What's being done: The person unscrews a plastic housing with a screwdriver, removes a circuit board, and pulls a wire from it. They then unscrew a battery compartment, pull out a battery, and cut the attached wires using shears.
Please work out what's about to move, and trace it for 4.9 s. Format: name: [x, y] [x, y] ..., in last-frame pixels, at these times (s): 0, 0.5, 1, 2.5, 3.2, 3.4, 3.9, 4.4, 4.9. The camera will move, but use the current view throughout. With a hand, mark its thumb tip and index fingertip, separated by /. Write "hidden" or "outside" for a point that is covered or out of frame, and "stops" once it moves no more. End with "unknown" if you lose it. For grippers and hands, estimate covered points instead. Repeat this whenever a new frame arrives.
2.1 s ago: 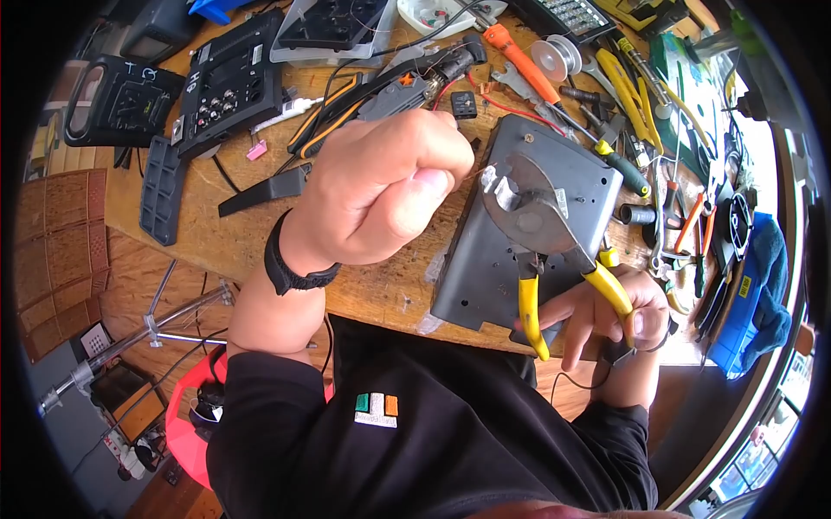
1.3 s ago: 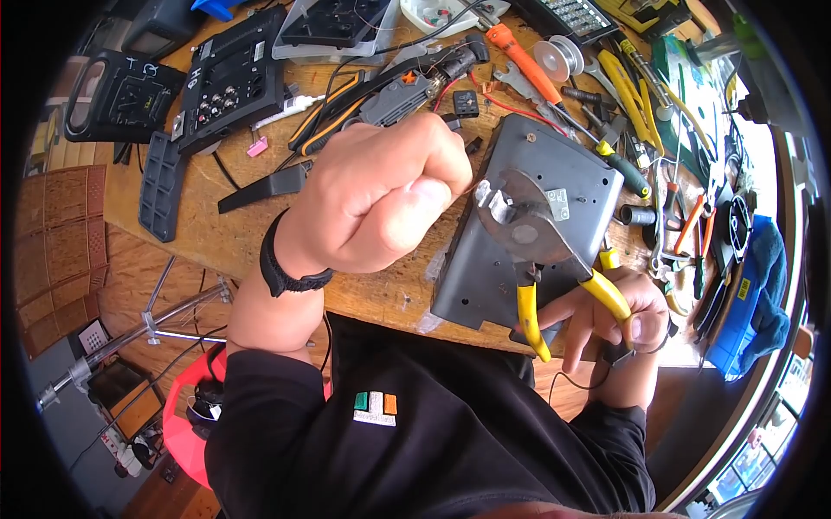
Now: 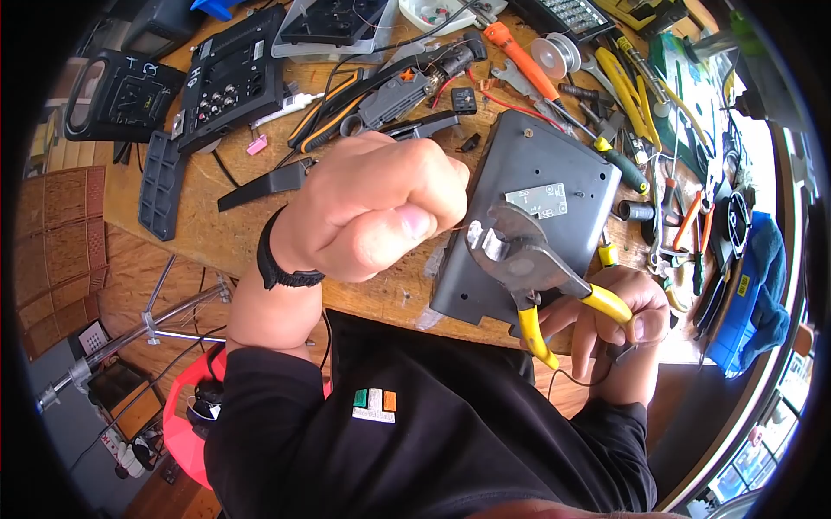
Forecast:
yellow-handled cable shears: [544, 282] [544, 282] [545, 283] [542, 281] [540, 282] [539, 282] [545, 265] [546, 255] [544, 250]
left hand: [419, 226]/[409, 220] [414, 229]/[412, 222] [431, 248]/[423, 235] [420, 240]/[421, 240] [424, 246]/[412, 241] [433, 249]/[416, 244] [461, 243]/[428, 239] [463, 221]/[424, 225] [474, 219]/[427, 230]
right hand: [633, 333]/[610, 346] [634, 334]/[585, 345] [635, 334]/[572, 335] [631, 333]/[573, 334] [632, 333]/[607, 344] [631, 334]/[608, 344] [629, 330]/[614, 338] [622, 328]/[596, 339] [622, 331]/[607, 342]

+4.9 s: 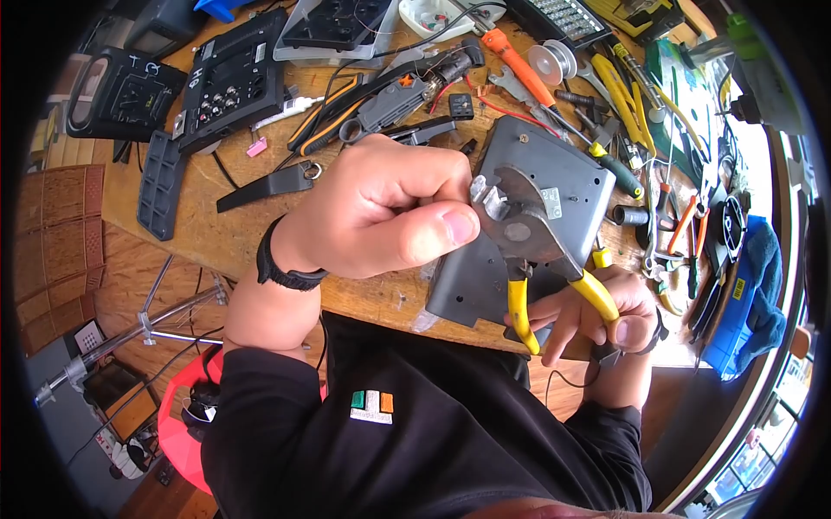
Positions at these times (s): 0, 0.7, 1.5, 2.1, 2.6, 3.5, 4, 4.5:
left hand: [469, 221]/[424, 231] [471, 236]/[429, 252] [470, 250]/[408, 254] [474, 243]/[411, 243] [481, 247]/[428, 244] [476, 236]/[442, 241] [481, 226]/[441, 243] [492, 223]/[451, 246]
right hand: [615, 333]/[601, 343] [613, 346]/[591, 350] [610, 357]/[569, 350] [608, 346]/[599, 352] [606, 343]/[599, 352] [619, 337]/[603, 346] [614, 336]/[598, 348] [611, 336]/[590, 346]

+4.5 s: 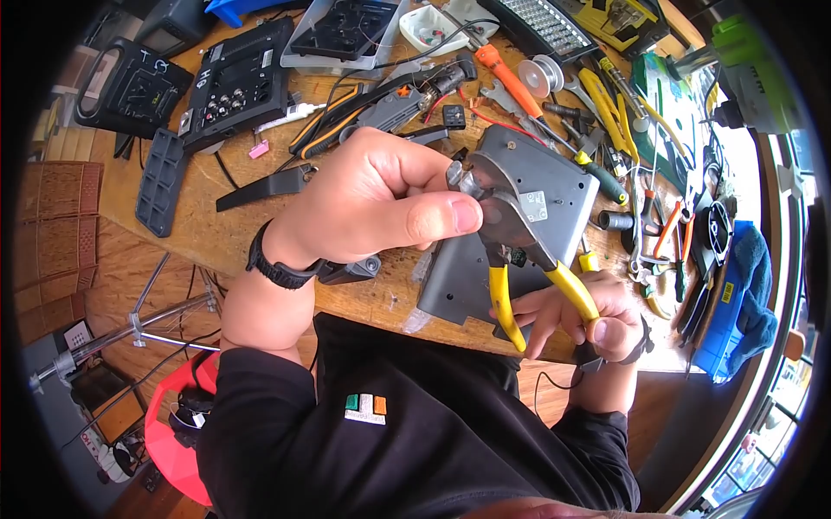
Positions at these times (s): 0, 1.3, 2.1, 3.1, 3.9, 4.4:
yellow-handled cable shears: [519, 243] [520, 245] [519, 247] [517, 249] [523, 237] [531, 228]
left hand: [480, 212]/[442, 236] [484, 228]/[431, 262] [487, 230]/[425, 257] [488, 243]/[429, 257] [483, 244]/[468, 218] [464, 204]/[481, 148]
right hand: [596, 324]/[577, 339] [601, 325]/[586, 344] [566, 349]/[545, 348] [572, 345]/[575, 344] [581, 338]/[579, 343] [587, 332]/[574, 341]

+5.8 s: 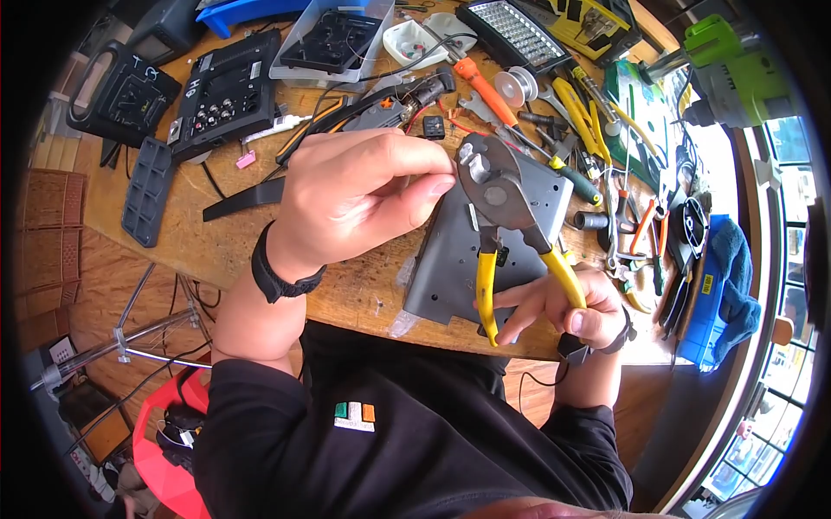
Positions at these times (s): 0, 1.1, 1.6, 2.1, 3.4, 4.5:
short thin wire: [457, 171] [458, 185] [452, 180] [450, 171] [448, 167] [441, 158]
left hand: [439, 181]/[438, 163] [430, 181]/[442, 169] [433, 183]/[443, 169] [430, 176]/[438, 163] [425, 166]/[427, 162] [419, 167]/[420, 161]
right hand: [573, 321]/[566, 329] [566, 324]/[558, 333] [565, 322]/[555, 328] [563, 323]/[550, 324] [558, 315]/[546, 326] [552, 303]/[545, 324]

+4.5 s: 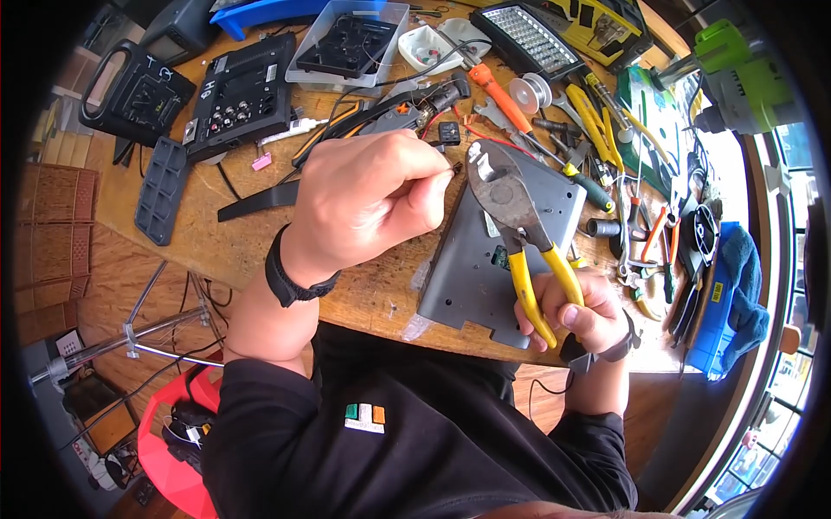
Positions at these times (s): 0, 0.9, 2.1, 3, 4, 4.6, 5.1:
yellow-handled cable shears: [522, 227] [518, 225] [519, 226] [527, 230] [523, 234] [513, 237] [543, 210]
short thin wire: [458, 166] hidden [461, 167] [473, 171] [461, 176] [453, 166] [432, 148]
right hand: [564, 309]/[556, 331] [557, 324]/[530, 322] [580, 324]/[527, 318] [591, 332]/[555, 341] [583, 335]/[560, 339] [567, 328]/[548, 333] [577, 309]/[557, 319]

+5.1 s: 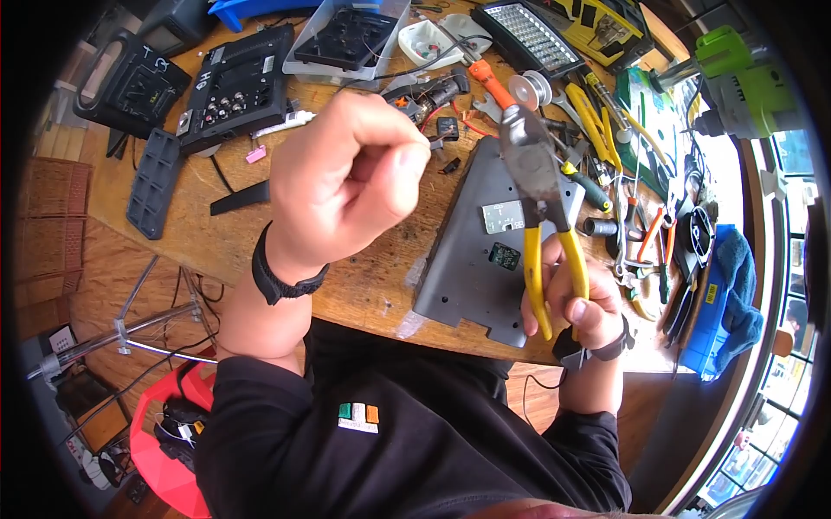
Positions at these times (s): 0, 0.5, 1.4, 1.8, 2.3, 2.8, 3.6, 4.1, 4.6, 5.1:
yellow-handled cable shears: [544, 208] [650, 179] [649, 168] [545, 230] [511, 236] [504, 238] stops
short thin wire: [435, 140] hidden hidden hidden [354, 239] [348, 188] [344, 203] stops
left hand: [413, 145]/[411, 143] [466, 187]/[469, 179] [489, 188]/[495, 178] [477, 320]/[493, 313] [375, 348]/[386, 350] [331, 261]/[337, 266] [357, 278]/[351, 290] [356, 283]/[352, 294] [411, 293]/[393, 290] [522, 114]/[519, 104]
right hand: [577, 308]/[555, 318] [636, 277]/[601, 281] [619, 261]/[605, 255] [556, 302]/[573, 284] [524, 307]/[551, 273] [516, 315]/[535, 283] [573, 328]/[586, 312] [753, 363]/[770, 354] unknown

